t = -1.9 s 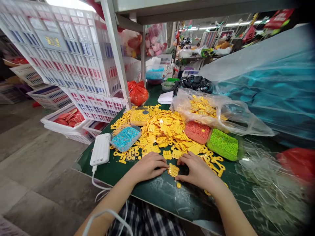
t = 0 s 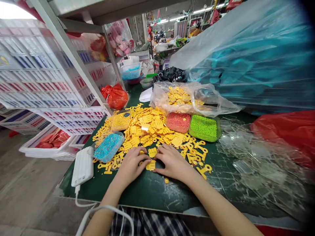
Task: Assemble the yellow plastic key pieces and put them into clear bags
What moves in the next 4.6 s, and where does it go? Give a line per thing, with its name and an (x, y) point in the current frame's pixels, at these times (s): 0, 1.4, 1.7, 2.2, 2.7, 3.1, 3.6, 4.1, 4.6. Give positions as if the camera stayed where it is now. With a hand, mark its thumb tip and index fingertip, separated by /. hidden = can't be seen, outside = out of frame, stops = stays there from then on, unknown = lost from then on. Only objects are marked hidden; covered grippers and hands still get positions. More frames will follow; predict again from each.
left hand: (149, 161)/(150, 161) (142, 149)/(144, 149) (142, 157)/(141, 159) (147, 161)/(146, 164) (146, 161)/(146, 164) (150, 162)/(151, 163) (150, 161)/(150, 162) (150, 164)/(151, 165) (119, 120)/(118, 122)

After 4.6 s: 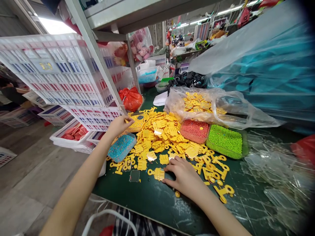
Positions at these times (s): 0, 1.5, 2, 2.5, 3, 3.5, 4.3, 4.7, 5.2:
left hand: (134, 122)/(132, 124) (160, 168)/(161, 169) (162, 173)/(164, 172) (161, 173)/(165, 171) (158, 168)/(163, 166) (133, 123)/(130, 125) (199, 136)/(198, 136) (199, 134)/(197, 136) (172, 156)/(170, 158)
right hand: (163, 180)/(164, 172) (162, 181)/(164, 178) (164, 178)/(167, 179) (165, 178)/(169, 180) (164, 178)/(168, 180) (158, 175)/(167, 179) (159, 167)/(169, 172) (160, 167)/(169, 171) (169, 176)/(170, 180)

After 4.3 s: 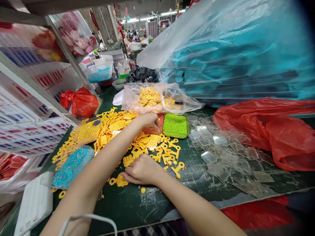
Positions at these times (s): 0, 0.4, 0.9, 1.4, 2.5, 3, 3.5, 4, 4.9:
left hand: (156, 129)/(156, 130) (156, 128)/(155, 130) (127, 160)/(128, 162) (122, 183)/(125, 184) (122, 183)/(125, 182) (123, 184)/(125, 186) (128, 151)/(128, 155) (147, 121)/(147, 124) (111, 177)/(114, 178)
right hand: (120, 175)/(133, 174) (121, 174)/(133, 173) (132, 180)/(133, 183) (130, 187)/(137, 190) (135, 166)/(138, 166) (178, 128)/(178, 127) (175, 131)/(175, 129) (171, 133)/(173, 132) (151, 144)/(152, 145)

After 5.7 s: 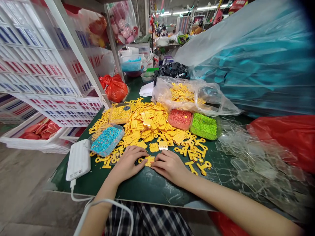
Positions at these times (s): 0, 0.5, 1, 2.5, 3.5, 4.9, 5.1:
clear plastic cover: hidden hidden hidden (230, 134) (176, 152) (150, 164) (150, 164)
left hand: (147, 160)/(148, 158) (147, 159)/(149, 157) (147, 159)/(149, 158) (148, 164)/(152, 162) (144, 158)/(148, 147) (152, 172)/(154, 158) (151, 170)/(154, 156)
right hand: (151, 167)/(151, 167) (151, 166)/(149, 165) (152, 163)/(150, 163) (227, 133)/(229, 127) (183, 153)/(170, 143) (153, 160)/(159, 171) (153, 158)/(158, 168)

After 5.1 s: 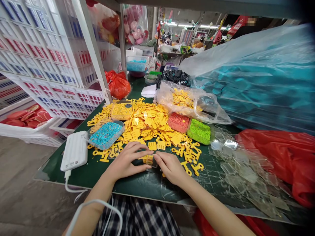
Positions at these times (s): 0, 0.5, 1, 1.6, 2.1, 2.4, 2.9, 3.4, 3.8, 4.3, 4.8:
yellow plastic key piece with ring: (148, 159) (148, 158) (147, 158) (148, 157) (177, 93) hidden hidden hidden hidden hidden hidden
clear plastic cover: (150, 160) (148, 158) (148, 158) (149, 158) (179, 93) hidden hidden hidden hidden hidden hidden
left hand: (150, 166)/(154, 153) (147, 164)/(149, 153) (146, 163)/(147, 154) (147, 161)/(148, 153) (146, 150)/(149, 143) (142, 148)/(147, 147) (143, 156)/(150, 156) (138, 146)/(144, 147) (139, 147)/(144, 148) (140, 148)/(144, 151) (141, 148)/(146, 149)
right hand: (154, 154)/(156, 165) (151, 164)/(152, 156) (151, 164)/(151, 156) (151, 162)/(151, 154) (180, 98)/(180, 96) (193, 93)/(195, 91) (165, 127)/(162, 120) (161, 144)/(158, 139) (157, 150)/(155, 143) (157, 149)/(156, 144) (157, 148)/(156, 146)

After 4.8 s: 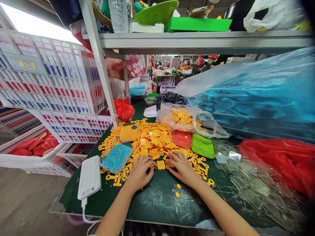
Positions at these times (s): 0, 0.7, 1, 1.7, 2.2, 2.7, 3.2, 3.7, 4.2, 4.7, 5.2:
yellow grooved plastic plate: (169, 164) (169, 165) (168, 167) (165, 172) (162, 174) (162, 174) (162, 174) (162, 174) (162, 173) (167, 170) (168, 174)
left hand: (152, 167)/(156, 168) (153, 169)/(157, 170) (151, 165)/(155, 165) (138, 156)/(142, 154) (140, 157)/(144, 156) (149, 164)/(155, 165) (159, 164)/(163, 160) (164, 166)/(164, 162) (158, 160)/(158, 160) (157, 158)/(157, 160) (158, 163)/(161, 163)
right hand: (167, 166)/(165, 164) (168, 167)/(164, 164) (166, 171)/(164, 164) (163, 177)/(161, 169) (160, 181)/(158, 171) (167, 163)/(165, 157) (168, 161)/(164, 162) (165, 167)/(165, 166) (162, 180)/(163, 166) (166, 165)/(168, 171) (171, 174)/(172, 172)

